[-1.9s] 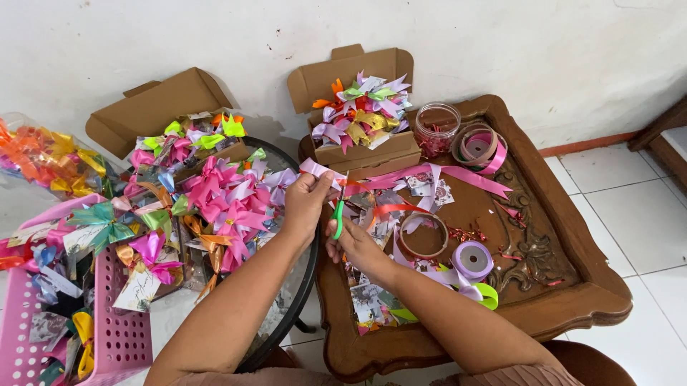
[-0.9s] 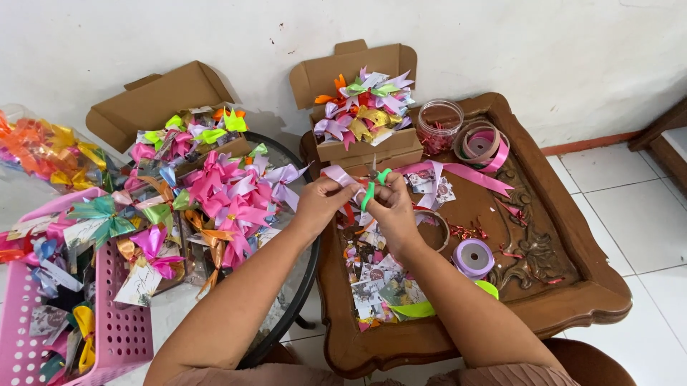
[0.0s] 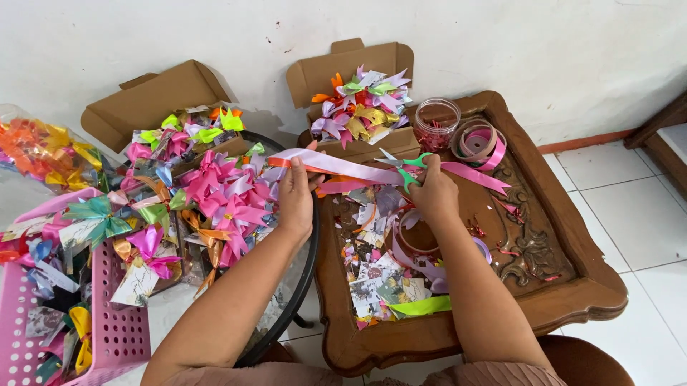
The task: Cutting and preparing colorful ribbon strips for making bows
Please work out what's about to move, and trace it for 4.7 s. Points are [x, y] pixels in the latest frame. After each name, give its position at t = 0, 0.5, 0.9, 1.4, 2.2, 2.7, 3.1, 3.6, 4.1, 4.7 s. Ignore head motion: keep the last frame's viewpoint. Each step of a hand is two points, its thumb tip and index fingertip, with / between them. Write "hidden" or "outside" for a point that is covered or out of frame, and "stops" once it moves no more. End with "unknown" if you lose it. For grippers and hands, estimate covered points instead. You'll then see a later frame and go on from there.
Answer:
green-handled scissors: [404, 167] [372, 214] [375, 217] [377, 194] [403, 165] [357, 195] [369, 196] [382, 187] [384, 184] [386, 182]
lavender satin ribbon: [341, 166] [332, 188] [337, 185] [342, 191] [359, 245] stops
orange satin ribbon: [306, 167] [343, 177] [347, 177] [351, 179] [353, 191] [344, 178] [345, 185] [357, 203] stops
left hand: [294, 157]/[314, 145] [320, 161]/[325, 181] [321, 163]/[324, 162] [319, 164]/[322, 158] [343, 184]/[346, 188] [343, 178]/[348, 188] [347, 182]/[350, 195] [351, 196]/[365, 195] [359, 200]/[370, 213] [357, 207]/[369, 203]
right hand: [412, 188]/[425, 166] [390, 223]/[382, 198] [401, 227]/[389, 204] [393, 213]/[388, 183] [399, 176]/[419, 160] [367, 198]/[372, 191] [350, 206]/[368, 186] [364, 200]/[380, 176] [362, 197]/[383, 172] [367, 193]/[387, 173]

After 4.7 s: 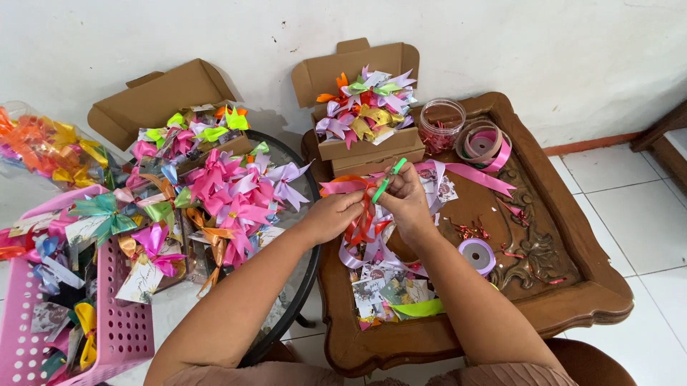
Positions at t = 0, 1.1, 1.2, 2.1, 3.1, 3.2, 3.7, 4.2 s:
green-handled scissors: [388, 181] [368, 191] [367, 192] [421, 166] [444, 140] [427, 151] [369, 190] [364, 193]
orange satin ribbon: [364, 204] [345, 186] [346, 183] [328, 167] [325, 185] [332, 184] [345, 181] [345, 182]
left hand: [359, 206]/[371, 202] [333, 166]/[355, 165] [331, 164]/[352, 162] [276, 150]/[293, 143] [298, 153]/[317, 149] [318, 160]/[337, 160] [348, 174]/[368, 173] [345, 172]/[364, 168]
right hand: [369, 192]/[389, 171] [351, 205]/[365, 184] [351, 210]/[365, 185] [426, 182]/[432, 164] [423, 161]/[450, 150] [409, 172]/[426, 150] [350, 204]/[367, 182] [345, 205]/[362, 186]

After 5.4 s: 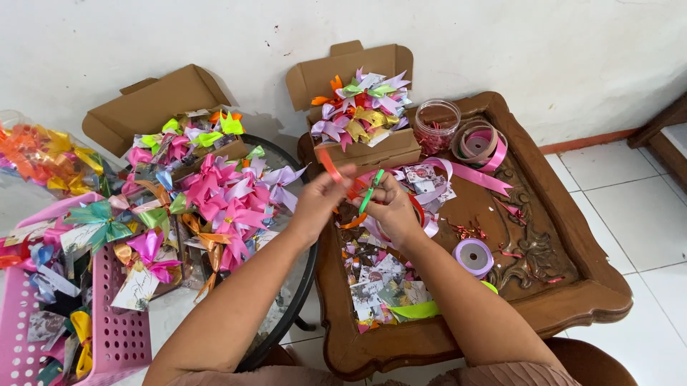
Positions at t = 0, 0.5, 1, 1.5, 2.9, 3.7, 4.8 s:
green-handled scissors: [369, 192] [370, 192] [369, 191] [369, 191] [370, 191] [372, 188] [382, 182]
left hand: [348, 181]/[352, 169] [340, 176]/[349, 170] [346, 180]/[353, 177] [344, 182]/[349, 179] [348, 185]/[349, 183] [346, 183]/[351, 178] [339, 188]/[340, 185]
right hand: [351, 202]/[368, 186] [351, 202]/[369, 185] [352, 201]/[369, 184] [353, 201]/[370, 185] [352, 202]/[370, 184] [352, 201]/[372, 180] [362, 193]/[384, 182]

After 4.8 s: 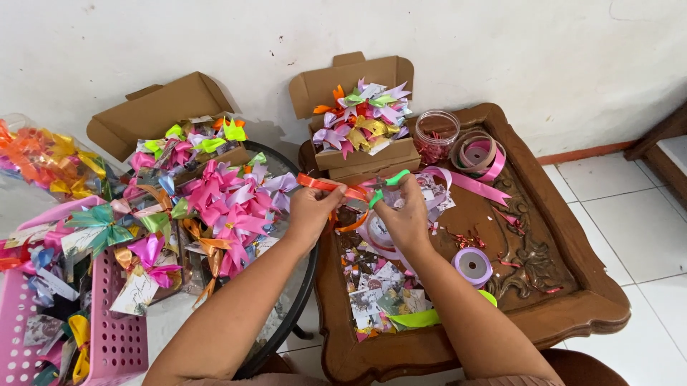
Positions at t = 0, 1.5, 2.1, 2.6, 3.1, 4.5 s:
green-handled scissors: [384, 186] [338, 218] [341, 210] stops
orange satin ribbon: [334, 187] [323, 177] stops
left hand: [341, 191]/[342, 188] [329, 176]/[329, 172] [334, 178]/[335, 175] stops
right hand: [363, 197]/[386, 186] [326, 230]/[335, 250] [332, 219]/[337, 239] stops

